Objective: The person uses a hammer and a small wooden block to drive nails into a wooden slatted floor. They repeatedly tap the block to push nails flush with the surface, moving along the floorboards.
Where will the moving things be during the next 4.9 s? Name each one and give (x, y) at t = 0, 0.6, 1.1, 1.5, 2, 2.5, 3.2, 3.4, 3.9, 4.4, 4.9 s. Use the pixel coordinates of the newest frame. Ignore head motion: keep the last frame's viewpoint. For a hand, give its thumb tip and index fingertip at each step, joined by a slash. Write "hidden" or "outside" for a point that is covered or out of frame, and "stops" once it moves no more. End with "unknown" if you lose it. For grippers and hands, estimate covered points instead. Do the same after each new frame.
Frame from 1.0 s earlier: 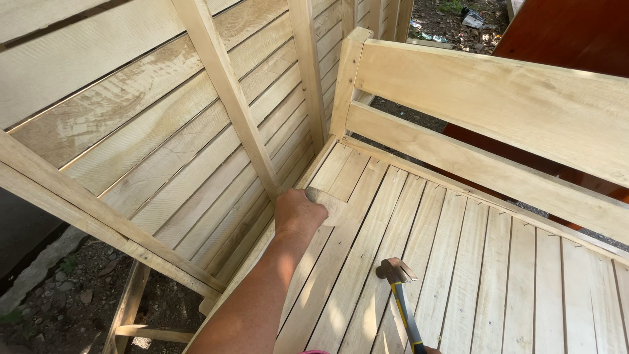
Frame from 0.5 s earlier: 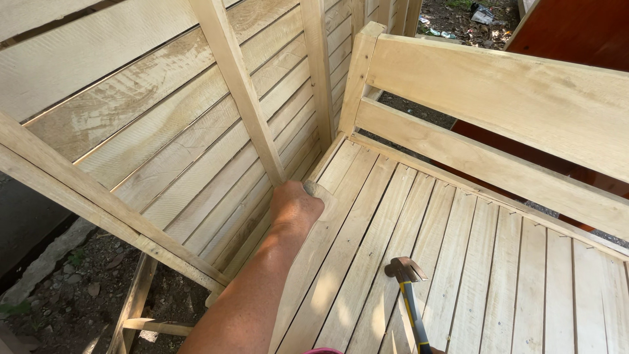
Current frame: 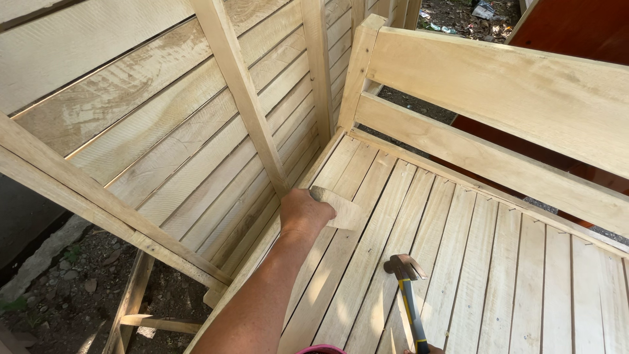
claw hammer with gray and yellow handle: (408, 295) (408, 299) (410, 279) (390, 272) (393, 271) (399, 268) (387, 280) (388, 280) (388, 281) (389, 281) (383, 278)
small tapered wooden block: (335, 206) (364, 221) (363, 217) (364, 217) (362, 217) (362, 214) (350, 180) (341, 197) (341, 203) (333, 204) (355, 189)
left hand: (331, 213)/(323, 209) (360, 235)/(356, 231) (359, 234)/(356, 230) (361, 236)/(355, 231) (355, 231)/(352, 226) (354, 229)/(350, 224) (345, 195)/(342, 191) (337, 208)/(332, 204) (339, 218)/(334, 216) (329, 218)/(325, 213) (354, 206)/(347, 203)
right hand: (384, 337)/(398, 345) (384, 339)/(397, 349) (395, 321)/(408, 335) (384, 315)/(398, 323) (391, 313)/(404, 321) (396, 312)/(409, 325) (389, 327)/(400, 323) (389, 329)/(401, 325) (388, 328)/(401, 327) (391, 329)/(402, 334) (380, 323)/(389, 332)

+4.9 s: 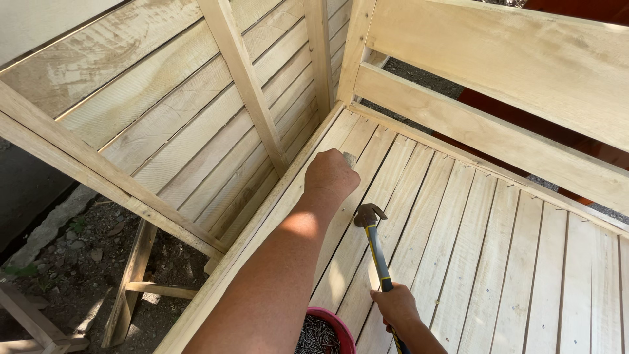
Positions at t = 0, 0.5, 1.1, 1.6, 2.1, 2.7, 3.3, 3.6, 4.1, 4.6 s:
claw hammer with gray and yellow handle: (376, 251) (380, 247) (372, 245) (368, 236) (370, 233) (379, 232) (367, 238) stops
small tapered wooden block: (349, 160) (351, 162) (349, 159) (346, 161) (349, 161) (350, 160) (309, 145) (304, 161) (295, 165) (283, 166)
left hand: (347, 177)/(342, 175) (344, 179)/(340, 175) (341, 176)/(340, 175) (338, 175)/(338, 173) (341, 178)/(340, 177) (342, 178)/(339, 176) (303, 155)/(301, 151) (297, 173)/(293, 171) (287, 173)/(278, 165) (270, 167)/(265, 160)
right hand: (372, 292)/(381, 301) (373, 285)/(384, 297) (369, 283)/(380, 294) (365, 271)/(375, 283) (363, 271)/(375, 283) (369, 273)/(379, 285) (371, 283)/(381, 288) stops

